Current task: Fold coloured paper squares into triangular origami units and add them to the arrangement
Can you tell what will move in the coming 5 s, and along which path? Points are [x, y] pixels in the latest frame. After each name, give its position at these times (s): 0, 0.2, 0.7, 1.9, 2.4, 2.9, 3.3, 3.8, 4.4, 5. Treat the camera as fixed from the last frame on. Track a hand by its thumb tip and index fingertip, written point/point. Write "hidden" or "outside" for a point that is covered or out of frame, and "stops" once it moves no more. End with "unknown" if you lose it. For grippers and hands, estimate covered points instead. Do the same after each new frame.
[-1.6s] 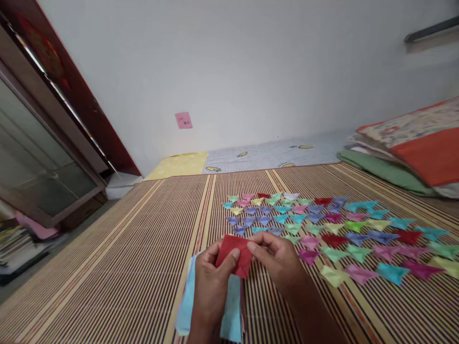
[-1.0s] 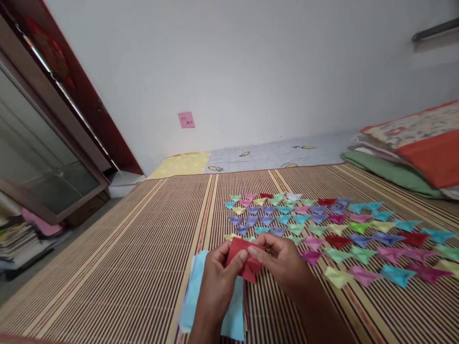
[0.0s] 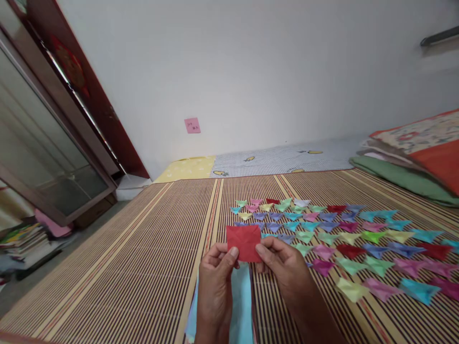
red origami paper: [244, 243] [242, 239] [249, 243] [242, 253] [242, 251] [240, 252] [245, 260] [242, 260] [240, 249] [242, 252]
left hand: [239, 247]/[232, 251] [237, 246]/[232, 250] [252, 253]/[248, 253] [242, 254]/[242, 252] [240, 255]/[245, 256] [248, 254]/[246, 263] [253, 262]/[250, 279] [249, 261]/[247, 277] [238, 254]/[235, 249] [238, 253]/[234, 260]
right hand: [256, 244]/[255, 253] [249, 251]/[250, 252] [258, 245]/[259, 255] [258, 252]/[251, 257] [254, 255]/[249, 254] [251, 252]/[251, 265] [250, 254]/[251, 265] [250, 257]/[252, 267] [249, 252]/[250, 267] [252, 252]/[251, 268]

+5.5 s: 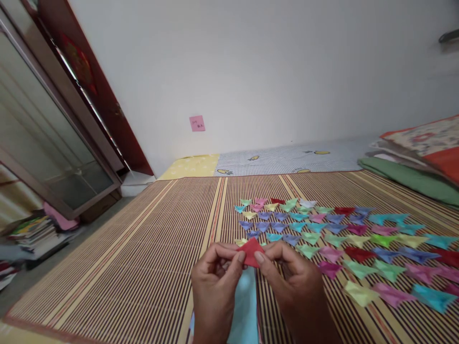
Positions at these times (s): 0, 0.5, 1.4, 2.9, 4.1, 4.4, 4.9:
red origami paper: [250, 252] [251, 253] [244, 252] [245, 258] [261, 257] [255, 262] [253, 260]
left hand: [245, 252]/[239, 260] [251, 254]/[237, 248] [246, 251]/[229, 240] [251, 256]/[246, 250] [254, 257]/[252, 266] [269, 273]/[258, 266] [270, 264]/[266, 282]
right hand: [260, 252]/[262, 270] [260, 251]/[266, 270] [252, 253]/[255, 265] [251, 255]/[245, 260] [263, 244]/[263, 255] [260, 248]/[260, 260] [258, 248]/[259, 265]

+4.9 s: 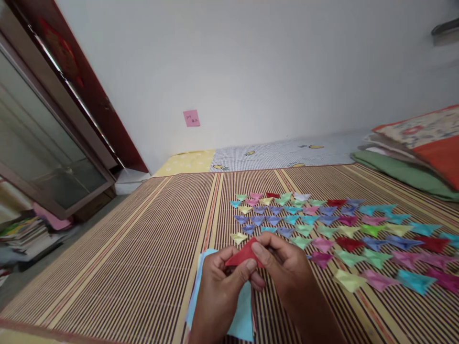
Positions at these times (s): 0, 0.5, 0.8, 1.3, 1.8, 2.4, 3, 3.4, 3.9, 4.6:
red origami paper: [245, 254] [246, 255] [251, 253] [250, 255] [240, 252] [238, 248] [248, 253] [253, 248] [236, 246] [234, 251]
left hand: [262, 257]/[258, 275] [256, 262]/[257, 277] [246, 252]/[259, 280] [247, 256]/[250, 277] [248, 258]/[245, 270] [244, 251]/[243, 264] [259, 256]/[260, 273] [234, 252]/[239, 269] [238, 247]/[235, 256] [241, 246]/[240, 257]
right hand: [251, 241]/[251, 259] [249, 244]/[251, 262] [254, 243]/[254, 258] [253, 244]/[254, 260] [243, 252]/[247, 265] [246, 249]/[249, 263] [249, 246]/[253, 263] [259, 242]/[262, 256] [248, 248]/[247, 257] [248, 247]/[240, 250]

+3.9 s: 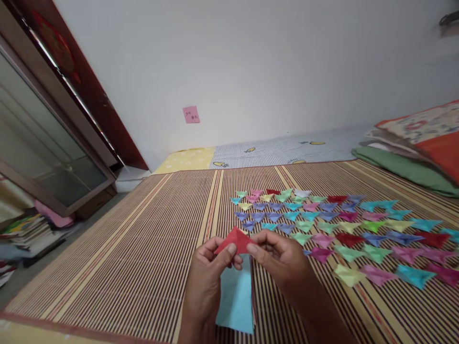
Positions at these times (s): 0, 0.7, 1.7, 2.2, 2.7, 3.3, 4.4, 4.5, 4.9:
red origami paper: [236, 242] [233, 246] [237, 244] [239, 239] [241, 244] [257, 249] [248, 250] [245, 248] [248, 250]
left hand: [238, 243]/[235, 251] [241, 242]/[240, 253] [234, 242]/[244, 249] [244, 247]/[245, 238] [239, 249]/[242, 230] [246, 254]/[256, 234] [244, 244]/[239, 241] [245, 245]/[235, 243] [246, 241]/[243, 236]
right hand: [247, 244]/[247, 252] [248, 243]/[240, 245] [251, 242]/[243, 242] [251, 244]/[243, 246] [251, 247]/[242, 246] [264, 245]/[254, 238] [259, 256]/[238, 235] [254, 259]/[239, 231] [256, 238]/[255, 246]

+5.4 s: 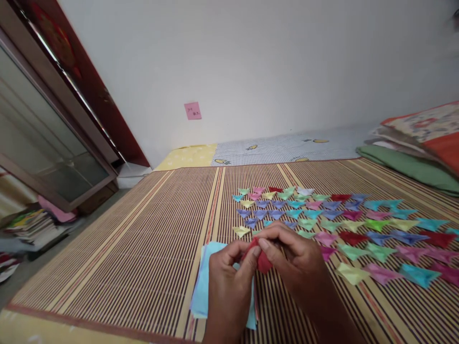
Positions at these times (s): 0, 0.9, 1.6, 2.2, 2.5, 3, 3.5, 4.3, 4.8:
red origami paper: [260, 255] [259, 258] [266, 256] [248, 250] [248, 255] [248, 256] [239, 253] [239, 248] [246, 235]
left hand: [260, 246]/[264, 259] [260, 248]/[261, 271] [282, 275]/[274, 279] [248, 242]/[246, 255] [247, 240]/[247, 250] [245, 239]/[243, 247] [231, 233]/[233, 252] [226, 228]/[230, 240] [238, 237]/[242, 227]
right hand: [261, 238]/[256, 248] [258, 239]/[258, 250] [264, 232]/[267, 247] [256, 237]/[259, 253] [254, 243]/[261, 261] [251, 248]/[267, 267] [245, 255]/[259, 274] [246, 252]/[261, 269] [247, 239]/[253, 259]

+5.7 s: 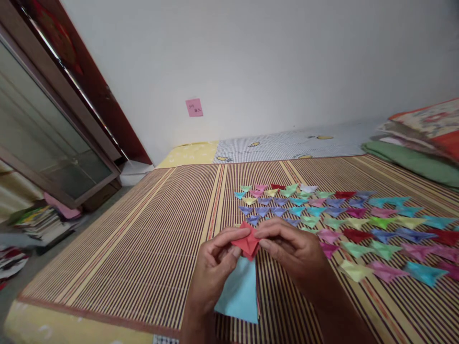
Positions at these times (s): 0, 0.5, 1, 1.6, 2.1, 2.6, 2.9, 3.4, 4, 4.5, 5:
red origami paper: [247, 242] [247, 242] [248, 246] [245, 245] [248, 245] [248, 247] [251, 250] [256, 246] [248, 246] [248, 245] [258, 256]
left hand: [243, 247]/[249, 232] [244, 245]/[252, 231] [242, 242]/[251, 231] [239, 234]/[243, 240] [243, 235]/[240, 239] [244, 236]/[237, 232] [252, 241]/[245, 234] [254, 242]/[257, 255] [245, 237]/[246, 246] [242, 236]/[243, 247] [258, 244]/[257, 257]
right hand: [261, 240]/[255, 240] [255, 246]/[246, 236] [253, 244]/[247, 244] [253, 237]/[254, 248] [254, 235]/[260, 249] [255, 235]/[258, 243] [253, 233]/[250, 241] [259, 231]/[258, 240] [256, 232]/[256, 248] [255, 232]/[259, 252] [253, 232]/[254, 247]

